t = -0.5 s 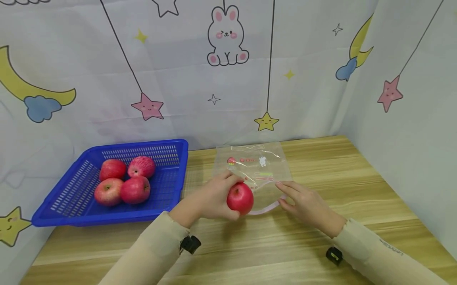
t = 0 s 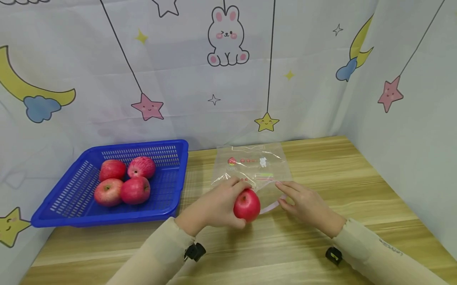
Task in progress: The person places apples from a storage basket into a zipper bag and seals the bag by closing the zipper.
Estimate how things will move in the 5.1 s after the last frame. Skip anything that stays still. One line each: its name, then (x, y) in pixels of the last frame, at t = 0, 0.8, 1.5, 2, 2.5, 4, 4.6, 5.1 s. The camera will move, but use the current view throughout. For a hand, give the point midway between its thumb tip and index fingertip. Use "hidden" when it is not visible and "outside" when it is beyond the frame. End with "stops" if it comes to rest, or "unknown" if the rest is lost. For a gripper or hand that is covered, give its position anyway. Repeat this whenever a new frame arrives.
small red apple: (246, 205) (250, 211) (251, 211) (251, 209) (250, 206) (244, 186) (243, 180) (241, 172)
clear zipper bag: (252, 176) (252, 176) (255, 173) (251, 173) (251, 172) (252, 169) stops
left hand: (245, 203) (249, 209) (249, 210) (247, 209) (247, 204) (250, 201) (254, 196) (254, 188)

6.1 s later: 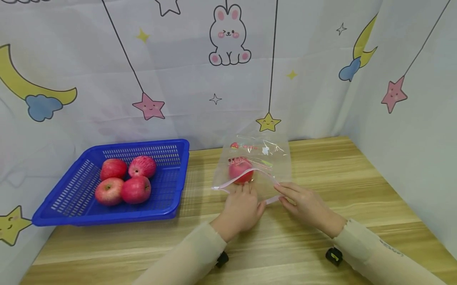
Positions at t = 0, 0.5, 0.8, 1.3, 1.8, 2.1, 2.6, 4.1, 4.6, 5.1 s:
left hand: (255, 193) (254, 195) (254, 195) (256, 200) (257, 202) (256, 201) (254, 203) (210, 182) (202, 179) (192, 177)

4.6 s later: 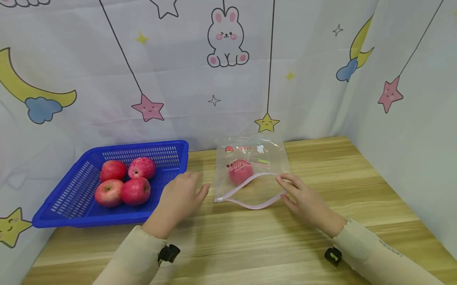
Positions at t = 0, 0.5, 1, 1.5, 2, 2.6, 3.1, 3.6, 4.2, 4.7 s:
left hand: (201, 180) (191, 177) (182, 178) (173, 179) (166, 176) (159, 176) (152, 175) (146, 177) (143, 175) (144, 174)

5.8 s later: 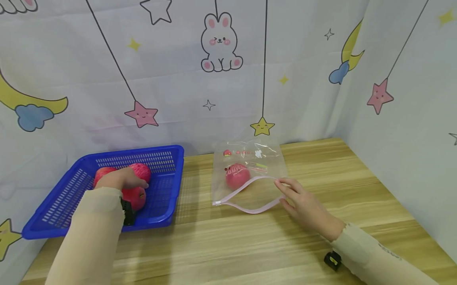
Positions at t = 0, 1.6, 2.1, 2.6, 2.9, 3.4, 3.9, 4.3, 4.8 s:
red apple with yellowish patch: (132, 198) hidden hidden (138, 204) (138, 203) (139, 201) (141, 197) (142, 194) (146, 189)

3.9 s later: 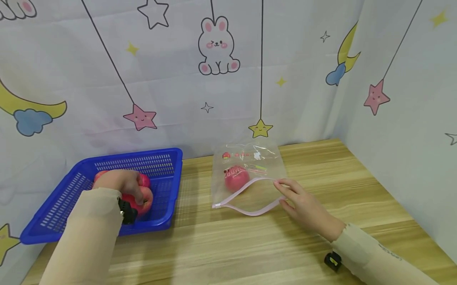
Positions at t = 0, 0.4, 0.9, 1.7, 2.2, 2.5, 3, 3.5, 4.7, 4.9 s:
red apple with yellowish patch: (139, 199) (140, 196) (145, 191) (149, 184) (153, 180) (155, 178) (162, 177) (168, 178) (181, 182) (183, 183)
left hand: (138, 194) (140, 191) (144, 187) (150, 179) (153, 176) (155, 175) (162, 174) (168, 173) (181, 178) (182, 178)

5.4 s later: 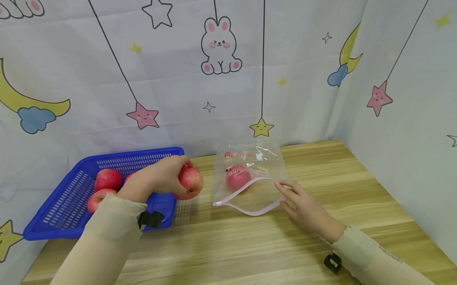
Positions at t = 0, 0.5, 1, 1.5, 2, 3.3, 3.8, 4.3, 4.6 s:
red apple with yellowish patch: (189, 183) (193, 184) (198, 187) (205, 187) (209, 188) (224, 202) (232, 203) (238, 204) (244, 206)
left hand: (187, 179) (191, 181) (195, 184) (203, 185) (209, 186) (225, 199) (232, 201) (238, 204) (243, 206)

